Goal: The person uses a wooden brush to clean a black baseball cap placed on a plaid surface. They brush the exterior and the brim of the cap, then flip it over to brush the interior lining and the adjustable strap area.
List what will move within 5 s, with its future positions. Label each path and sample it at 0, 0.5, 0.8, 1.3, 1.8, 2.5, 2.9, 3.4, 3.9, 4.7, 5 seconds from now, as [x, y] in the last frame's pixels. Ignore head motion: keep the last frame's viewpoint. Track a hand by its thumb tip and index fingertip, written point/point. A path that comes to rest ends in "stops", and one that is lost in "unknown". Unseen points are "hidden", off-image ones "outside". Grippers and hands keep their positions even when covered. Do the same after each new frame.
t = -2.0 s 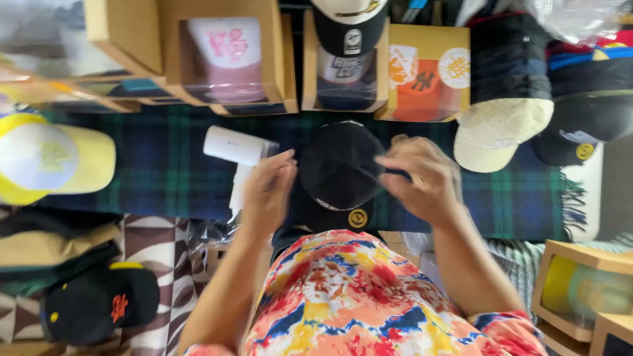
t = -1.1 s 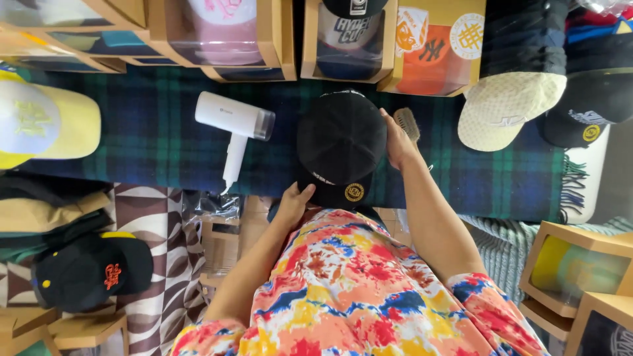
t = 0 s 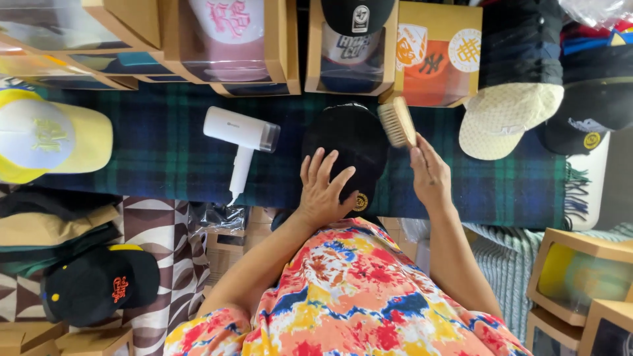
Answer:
wooden brush: [401, 127] [378, 106] [377, 109] [370, 121] [389, 122] [393, 131] [365, 136] [391, 140] [328, 125] [366, 113] [330, 97]
left hand: [357, 189]/[353, 167] [353, 195]/[352, 173] [332, 196]/[335, 180] [361, 193]/[370, 181] [359, 195]/[370, 183] [307, 176]/[292, 157] [317, 201]/[312, 193] [312, 204]/[309, 199] [344, 152]/[343, 147] [344, 121]/[322, 130] [316, 104]/[302, 115]
right hand: [418, 149]/[418, 136] [394, 128]/[395, 110] [393, 124]/[395, 118] [390, 145]/[391, 126] [401, 153]/[399, 139] [398, 151]/[394, 149] [389, 158]/[388, 140] [402, 150]/[398, 154] [342, 177]/[346, 156] [347, 182]/[344, 173] [343, 177]/[343, 169]

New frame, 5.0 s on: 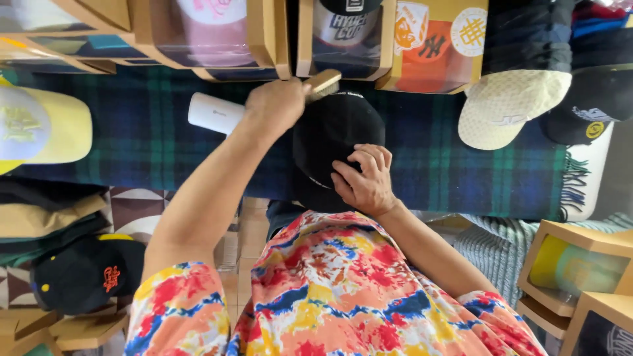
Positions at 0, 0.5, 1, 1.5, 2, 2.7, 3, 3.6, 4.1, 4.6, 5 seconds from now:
wooden brush: [320, 85] [333, 98] [339, 88] [330, 104] [349, 134] [307, 88] [373, 101] [345, 95] [289, 119] [288, 143] [286, 157]
left hand: [306, 92]/[291, 103] [314, 108]/[295, 120] [320, 94]/[298, 112] [313, 117]/[297, 127] [337, 142]/[312, 141] [298, 87]/[275, 100] [363, 95]/[330, 102] [328, 105]/[303, 115] [277, 142]/[270, 158] [281, 177]/[277, 175] [283, 181]/[282, 193]
right hand: [333, 173]/[333, 164] [331, 172]/[327, 168] [328, 174]/[326, 172] [328, 172]/[326, 171] [328, 171]/[325, 167] [333, 173]/[327, 167] [332, 173]/[327, 169] [330, 172]/[328, 169] [344, 146]/[358, 124] [356, 138]/[360, 115] [357, 136]/[360, 114]

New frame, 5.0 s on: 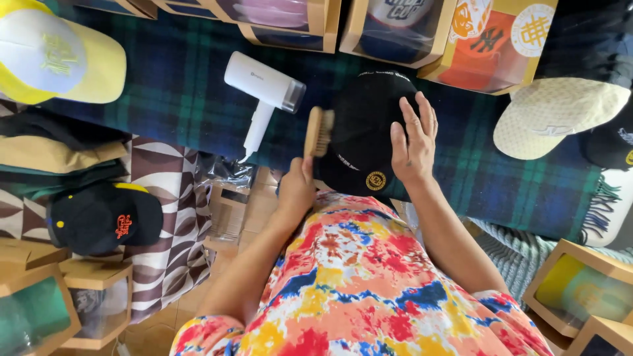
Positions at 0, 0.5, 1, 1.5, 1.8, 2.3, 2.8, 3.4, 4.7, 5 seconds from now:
wooden brush: [316, 135] [333, 123] [368, 106] [376, 116] [313, 131] [320, 100] [329, 89] [380, 106] [434, 89] [411, 73]
black baseball cap with gold brim sticker: [368, 133] [371, 136] [372, 137] [370, 134] [375, 132] [372, 131] [376, 122] [376, 130] stops
left hand: [309, 159]/[305, 172] [323, 151]/[311, 161] [347, 126]/[332, 134] [357, 142]/[339, 149] [305, 153]/[297, 166] [303, 112]/[292, 126] [310, 128]/[316, 131] [379, 162]/[385, 154] [391, 168]/[397, 155] [388, 174]/[397, 160]
right hand: [397, 124]/[405, 101] [399, 126]/[403, 105] [407, 128]/[408, 111] [409, 125]/[412, 108] [414, 125]/[416, 107] [413, 128]/[417, 120] [370, 149]/[378, 132] [407, 142]/[403, 119] [450, 121]/[458, 103] [429, 91]/[428, 88]

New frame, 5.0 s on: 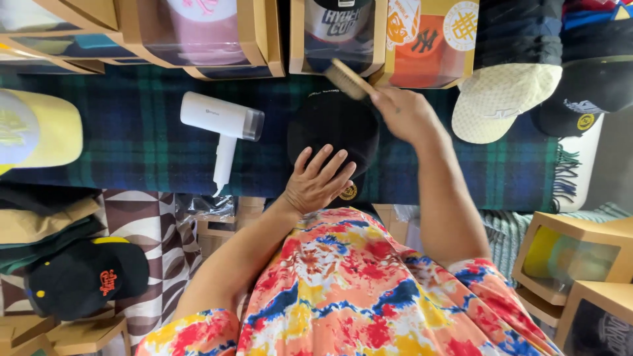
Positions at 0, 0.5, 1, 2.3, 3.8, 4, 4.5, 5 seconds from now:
wooden brush: [353, 81] [368, 130] [385, 128] [387, 158] [375, 99] [379, 129] [324, 104] [375, 122]
left hand: [350, 181]/[355, 166] [335, 151]/[336, 135] [334, 86]/[334, 90] [294, 178]/[296, 179] [305, 188]/[298, 183] [303, 190]/[296, 198] [328, 135]/[323, 134] [366, 121]/[346, 121]
right hand: [372, 95]/[373, 91] [380, 163]/[383, 157] [390, 149]/[380, 166] [390, 185]/[383, 188] [391, 116]/[391, 138] [390, 138]/[388, 156] [322, 173]/[323, 154] [327, 167]/[330, 166]

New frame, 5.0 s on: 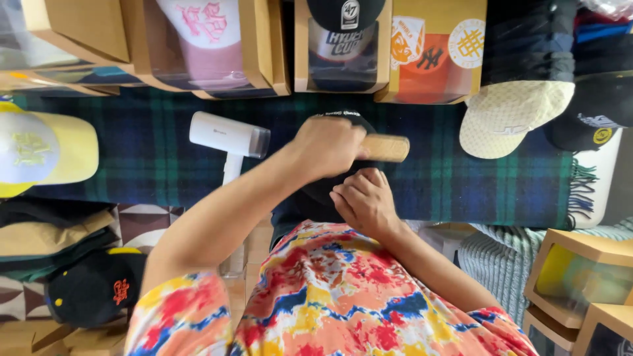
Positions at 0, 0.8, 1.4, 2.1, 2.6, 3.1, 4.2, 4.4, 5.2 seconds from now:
wooden brush: [380, 148] [338, 108] [351, 108] [290, 132] [281, 163] [300, 164] [325, 130] [295, 150] [276, 180]
left hand: [370, 147]/[351, 146] [319, 111]/[303, 122] [339, 110]/[319, 121] [280, 148]/[273, 155] [274, 186]/[273, 192] [290, 192]/[281, 194] [309, 150]/[296, 154] [289, 174]/[274, 185] [276, 200]/[277, 207]
right hand: [332, 193]/[335, 191] [333, 193]/[336, 192] [333, 194]/[336, 192] [368, 155]/[368, 154] [355, 129]/[357, 115] [371, 127]/[366, 117] [382, 131]/[372, 124] [376, 137]/[374, 123] [358, 155]/[361, 141]

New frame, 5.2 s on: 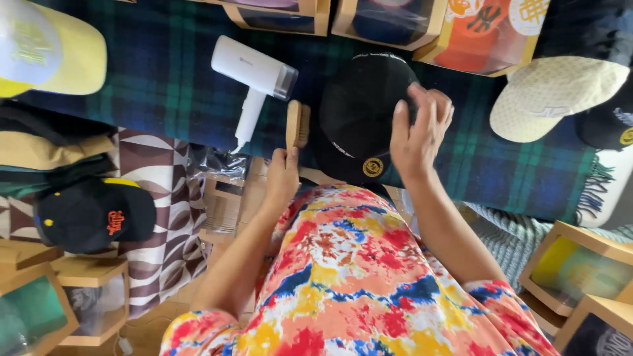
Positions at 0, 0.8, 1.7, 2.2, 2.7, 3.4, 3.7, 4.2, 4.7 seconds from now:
wooden brush: [296, 129] [383, 46] [429, 73] [446, 91] [407, 115] [440, 117] [449, 127] [337, 157] [332, 171]
left hand: [293, 149]/[292, 158] [327, 158]/[321, 144] [326, 157]/[320, 146] [319, 156]/[315, 145] [326, 156]/[322, 144] [325, 156]/[322, 147] [324, 156]/[323, 151] [301, 139]/[317, 155] [302, 143]/[317, 154]
right hand: [400, 102]/[408, 86] [405, 55]/[407, 51] [437, 93]/[452, 101] [445, 129]/[443, 118] [413, 143]/[421, 158] [439, 140]/[434, 157] [446, 153]/[449, 167] [352, 179]/[366, 177] [349, 187]/[356, 181]

